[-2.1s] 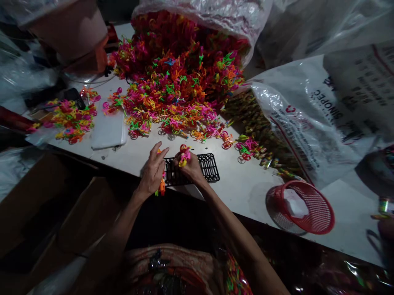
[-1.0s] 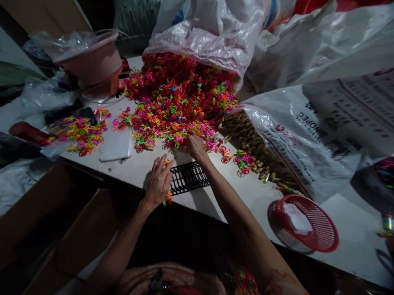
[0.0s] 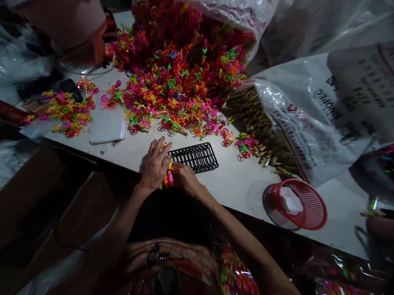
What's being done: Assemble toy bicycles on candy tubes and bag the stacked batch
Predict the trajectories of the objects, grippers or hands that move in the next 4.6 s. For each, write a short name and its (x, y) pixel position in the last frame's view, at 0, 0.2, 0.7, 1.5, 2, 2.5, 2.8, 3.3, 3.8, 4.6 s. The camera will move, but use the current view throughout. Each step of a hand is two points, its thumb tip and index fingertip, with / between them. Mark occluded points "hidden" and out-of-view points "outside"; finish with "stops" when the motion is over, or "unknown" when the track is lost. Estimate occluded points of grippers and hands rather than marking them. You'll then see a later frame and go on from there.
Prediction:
orange and green toy bicycle on candy tube: hidden hidden hidden (194, 154) (172, 150) (172, 146) (167, 147) (165, 144) stops
red and green toy bicycle on candy tube: hidden hidden hidden hidden hidden hidden hidden hidden (178, 162) (168, 176)
left hand: (169, 155)/(172, 143) (171, 156)/(171, 143) (168, 154)/(168, 139) (165, 154)/(169, 139) (164, 154)/(169, 139) (166, 154)/(169, 139) (167, 154)/(166, 137) (167, 155)/(172, 145) stops
right hand: (169, 177)/(168, 178) (172, 168)/(169, 168) (188, 135)/(185, 133) (188, 164)/(189, 162) (167, 154)/(167, 156) (168, 154)/(169, 155) (170, 153)/(168, 153) (181, 133)/(178, 130) (169, 170)/(171, 170) (203, 126)/(204, 128)

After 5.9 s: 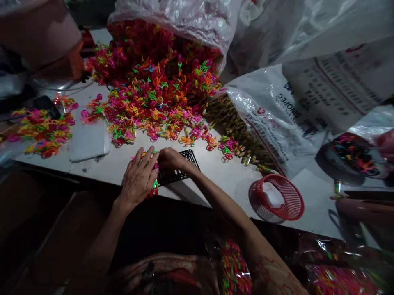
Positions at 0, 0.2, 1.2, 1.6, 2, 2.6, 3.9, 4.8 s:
orange and yellow toy bicycle on candy tube: hidden hidden (174, 151) (190, 148) (173, 174) (159, 187) (153, 188) (153, 188)
right hand: (163, 159)/(158, 156) (187, 132)/(182, 132) (181, 158)/(181, 157) (181, 159)/(185, 158) (162, 182)/(167, 180) (165, 181)/(161, 177) (158, 161)/(159, 162) (178, 146)/(180, 147)

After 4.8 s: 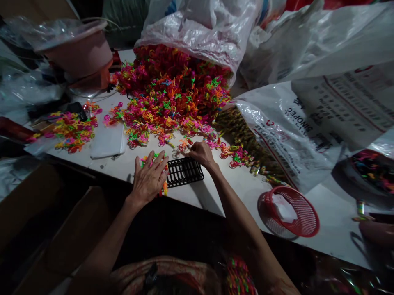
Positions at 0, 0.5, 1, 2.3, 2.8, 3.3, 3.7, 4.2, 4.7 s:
orange and green toy bicycle on candy tube: (183, 147) (177, 177) (175, 179) (166, 184) (165, 182) (166, 176) (168, 178) (164, 182) (164, 182)
left hand: (165, 170)/(169, 157) (165, 170)/(169, 157) (168, 169)/(169, 155) (168, 168)/(169, 155) (159, 170)/(162, 166) (162, 173)/(163, 173) (164, 173)/(167, 167) (168, 169)/(170, 157) (164, 172)/(167, 159)
right hand: (187, 152)/(189, 153) (171, 179)/(174, 183) (167, 182)/(168, 185) (164, 186)/(161, 181) (173, 176)/(169, 169) (171, 175)/(165, 173) (170, 172)/(162, 172) (170, 141)/(172, 141) (182, 162)/(184, 161)

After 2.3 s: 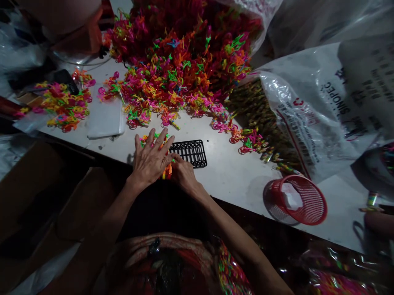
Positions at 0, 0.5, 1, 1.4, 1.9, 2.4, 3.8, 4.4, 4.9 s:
pink toy bicycle on candy tube: hidden hidden hidden hidden hidden (191, 132) (167, 144) (167, 144) hidden
orange toy bicycle on candy tube: hidden hidden hidden hidden hidden (175, 130) (182, 127) (187, 159) (173, 164)
left hand: (173, 152)/(174, 137) (163, 154)/(166, 150) (166, 157)/(167, 157) (169, 157)/(171, 151) (173, 153)/(175, 139) (168, 156)/(172, 141) (168, 157)/(174, 151) (168, 157)/(172, 151) (171, 162)/(178, 148)
right hand: (167, 170)/(165, 164) (178, 160)/(173, 152) (176, 158)/(169, 156) (175, 156)/(166, 155) (175, 121)/(177, 121) (188, 146)/(191, 144) (189, 130)/(185, 129) (172, 161)/(178, 164) (169, 171)/(169, 171)

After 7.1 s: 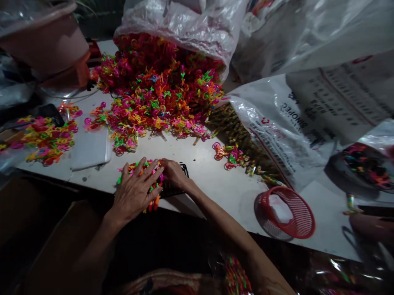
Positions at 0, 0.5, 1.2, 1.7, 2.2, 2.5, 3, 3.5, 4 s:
black plastic grid rack: (161, 180) (164, 182) (162, 182) (160, 181) (158, 181) (159, 178) (158, 178) (154, 187) (153, 186)
magenta toy bicycle on candy tube: hidden (200, 140) (170, 190) (164, 197) (161, 202) (160, 198) (152, 205) stops
pink and green toy bicycle on candy tube: hidden hidden hidden hidden hidden hidden hidden (181, 166) (169, 165)
left hand: (159, 186)/(164, 167) (161, 183)/(165, 166) (159, 182)/(164, 167) (161, 184)/(163, 167) (165, 187)/(170, 172) (164, 183)/(168, 180) (162, 176)/(165, 166) (157, 184)/(166, 173) (156, 183)/(157, 160)
right hand: (160, 173)/(158, 171) (198, 145)/(200, 149) (163, 187)/(166, 190) (161, 193)/(160, 194) (163, 192)/(161, 191) (159, 193)/(157, 190) (193, 133)/(193, 133) (182, 174)/(185, 172) (161, 171)/(161, 172)

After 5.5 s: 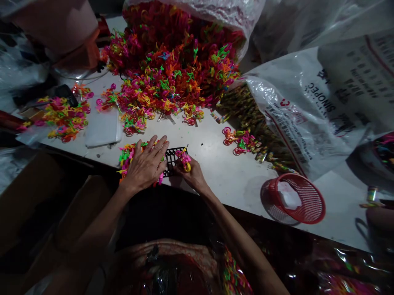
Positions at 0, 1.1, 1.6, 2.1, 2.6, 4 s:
magenta and yellow toy bicycle on candy tube: (183, 159) (164, 177) stops
pink, orange and yellow toy bicycle on candy tube: hidden hidden (196, 136) (187, 143) (172, 146) (165, 144)
left hand: (165, 159)/(170, 143) (171, 162)/(171, 144) (170, 162)/(171, 144) (169, 162)/(172, 142) (169, 162)/(172, 141) (170, 165)/(172, 160)
right hand: (173, 167)/(177, 166) (198, 122)/(198, 122) (198, 145)/(199, 144) (181, 150)/(184, 150) (169, 152)/(170, 155) (169, 142)/(162, 140)

